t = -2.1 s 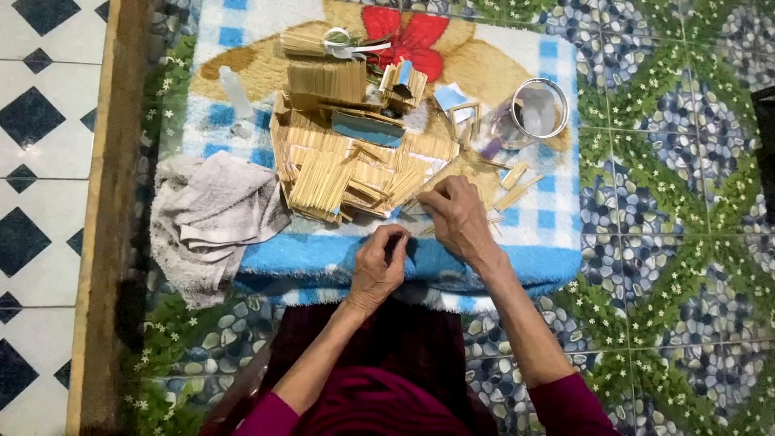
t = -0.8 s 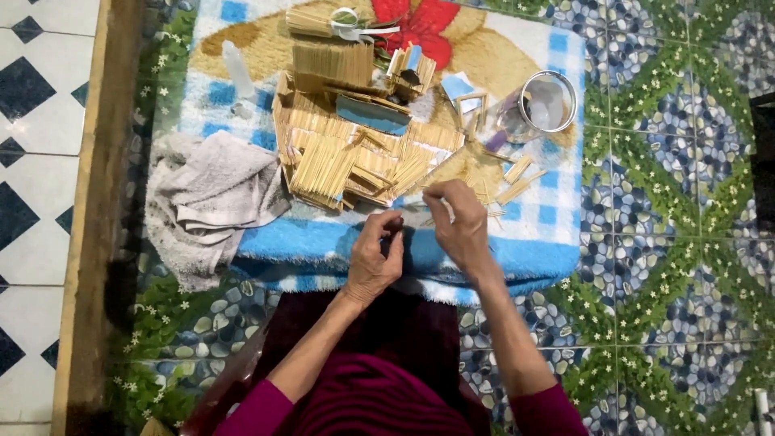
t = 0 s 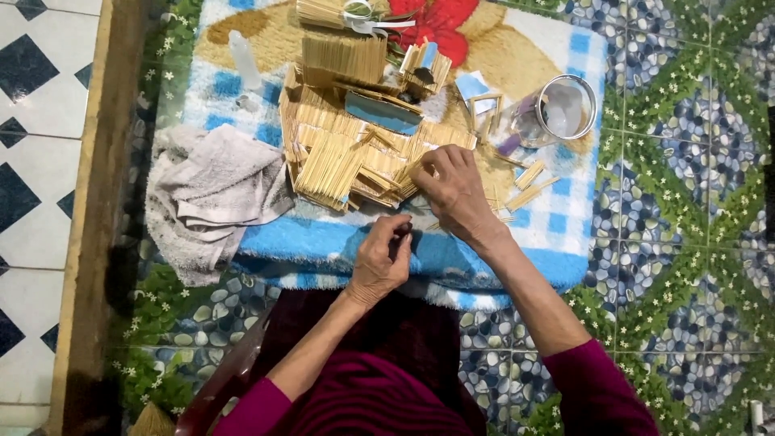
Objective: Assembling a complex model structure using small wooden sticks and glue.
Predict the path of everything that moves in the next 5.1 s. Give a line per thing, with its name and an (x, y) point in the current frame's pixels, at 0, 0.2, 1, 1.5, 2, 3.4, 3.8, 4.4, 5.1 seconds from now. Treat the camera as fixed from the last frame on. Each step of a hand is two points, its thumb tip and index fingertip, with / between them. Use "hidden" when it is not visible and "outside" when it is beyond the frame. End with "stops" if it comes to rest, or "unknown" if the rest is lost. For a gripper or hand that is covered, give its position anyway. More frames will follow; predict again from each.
left hand: (408, 233)/(411, 219) (409, 234)/(411, 218) (412, 234)/(413, 220) (411, 233)/(412, 219) (410, 233)/(413, 220) (408, 237)/(413, 222) (409, 238)/(412, 224) (422, 242)/(429, 226) (466, 232)/(464, 208)
right hand: (419, 177)/(418, 182) (437, 175)/(432, 176) (445, 178)/(440, 188) (450, 163)/(429, 169) (444, 166)/(430, 169) (421, 211)/(428, 215) (452, 198)/(451, 203) (510, 224)/(506, 218) (490, 242)/(498, 230)

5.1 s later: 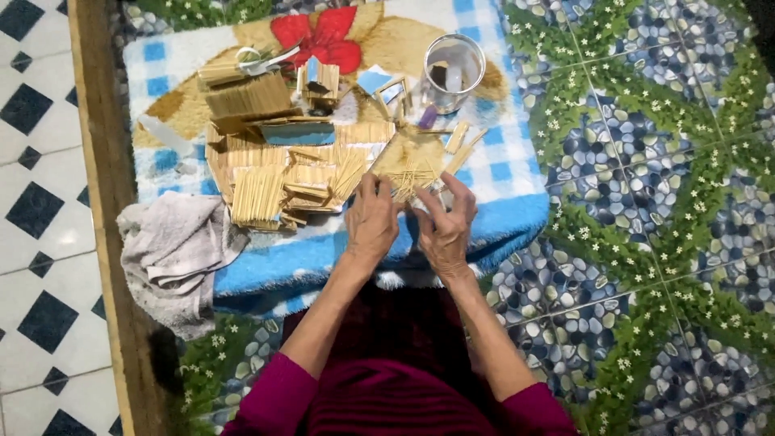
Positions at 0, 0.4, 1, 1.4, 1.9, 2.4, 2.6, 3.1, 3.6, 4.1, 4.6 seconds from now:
small bundle of toothpicks: hidden hidden hidden hidden hidden (382, 204) (391, 201) (412, 195) (405, 199) (389, 193) (387, 196)
left hand: (398, 205)/(387, 184) (394, 209)/(396, 202) (382, 216)/(384, 217) (381, 215)/(382, 214) (376, 222)/(375, 215) (377, 211)/(378, 212) (385, 208)/(384, 210) (405, 201)/(404, 205) (398, 203)/(408, 206) (388, 201)/(391, 206) (388, 205)/(385, 206)
right hand: (414, 205)/(417, 192) (428, 212)/(408, 190) (427, 215)/(413, 196) (428, 217)/(414, 199) (430, 218)/(415, 197) (416, 209)/(421, 193) (400, 206)/(410, 191) (411, 200)/(416, 191) (408, 201)/(411, 201) stops

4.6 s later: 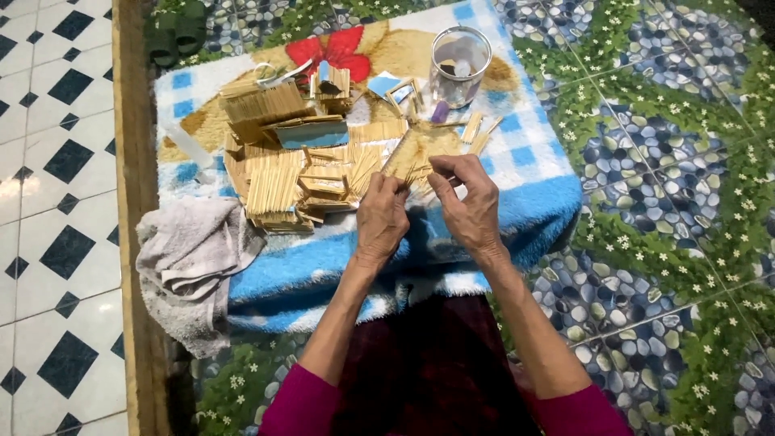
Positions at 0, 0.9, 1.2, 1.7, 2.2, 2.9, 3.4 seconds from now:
small bundle of toothpicks: (406, 178) (400, 179) (375, 174) (369, 199) (366, 201) (362, 202) (350, 205)
left hand: (407, 187)/(404, 190) (404, 183)/(404, 188) (382, 174)/(383, 180) (375, 199)/(380, 207) (368, 202)/(377, 203) (365, 202)/(370, 209) (351, 204)/(356, 214)
right hand: (428, 173)/(431, 159) (432, 177)/(429, 155) (414, 191)/(413, 190) (394, 187)/(406, 190) (372, 197)/(371, 194) (384, 181)/(387, 184) (381, 201)/(384, 199)

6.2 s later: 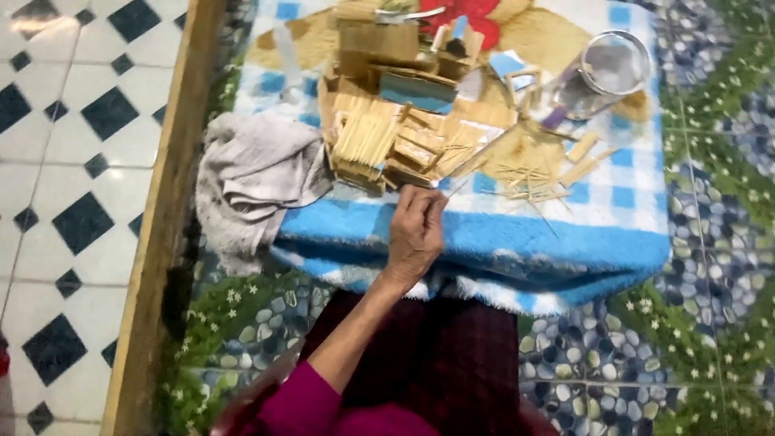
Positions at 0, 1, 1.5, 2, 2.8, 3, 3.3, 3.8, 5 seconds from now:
right hand: (713, 285)/(699, 287) (472, 162)/(473, 163) (468, 174)/(463, 179) (501, 153)/(491, 167) (497, 146)/(483, 149) (478, 185)/(471, 178) (490, 168)/(478, 170) (493, 173)/(480, 174) (471, 163)/(458, 152)

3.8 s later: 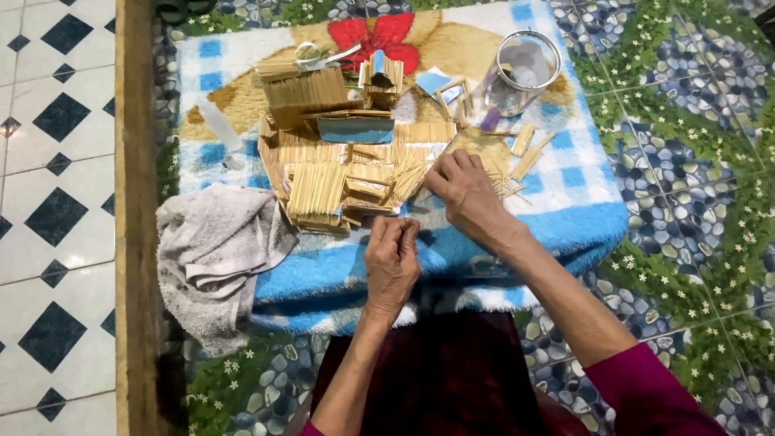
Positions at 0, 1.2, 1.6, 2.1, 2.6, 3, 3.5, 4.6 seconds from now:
bunch of thin wooden sticks: (408, 177) (405, 178) (429, 187) (428, 191) (432, 185) (434, 188) (432, 189) (429, 192)
right hand: (448, 186)/(436, 191) (424, 183)/(410, 177) (456, 189)/(438, 185) (442, 197)/(420, 199) (468, 168)/(448, 162) (463, 166)/(452, 180) (457, 164)/(449, 185) (453, 170)/(441, 182)

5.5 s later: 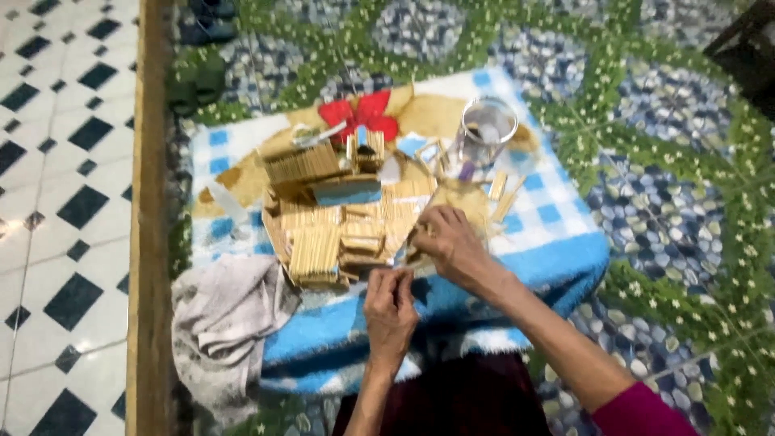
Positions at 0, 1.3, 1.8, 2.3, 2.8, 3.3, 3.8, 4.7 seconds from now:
bunch of thin wooden sticks: (419, 242) (459, 229) stops
small bundle of toothpicks: hidden (433, 245) (461, 237) (456, 238) (456, 241) (462, 243) (459, 242) (429, 263)
left hand: (409, 279)/(412, 276) (440, 256)/(438, 244) (462, 239)/(464, 233) (452, 235)/(455, 232) (460, 228)/(457, 234) (475, 226)/(468, 237) (463, 250)/(468, 250) (423, 263)/(427, 263)
right hand: (421, 241)/(424, 244) (468, 237)/(471, 235) (459, 243)/(457, 248) (462, 244)/(459, 244) (457, 242)/(452, 242) (460, 249)/(454, 250) (462, 240)/(462, 232) (432, 254)/(435, 257)

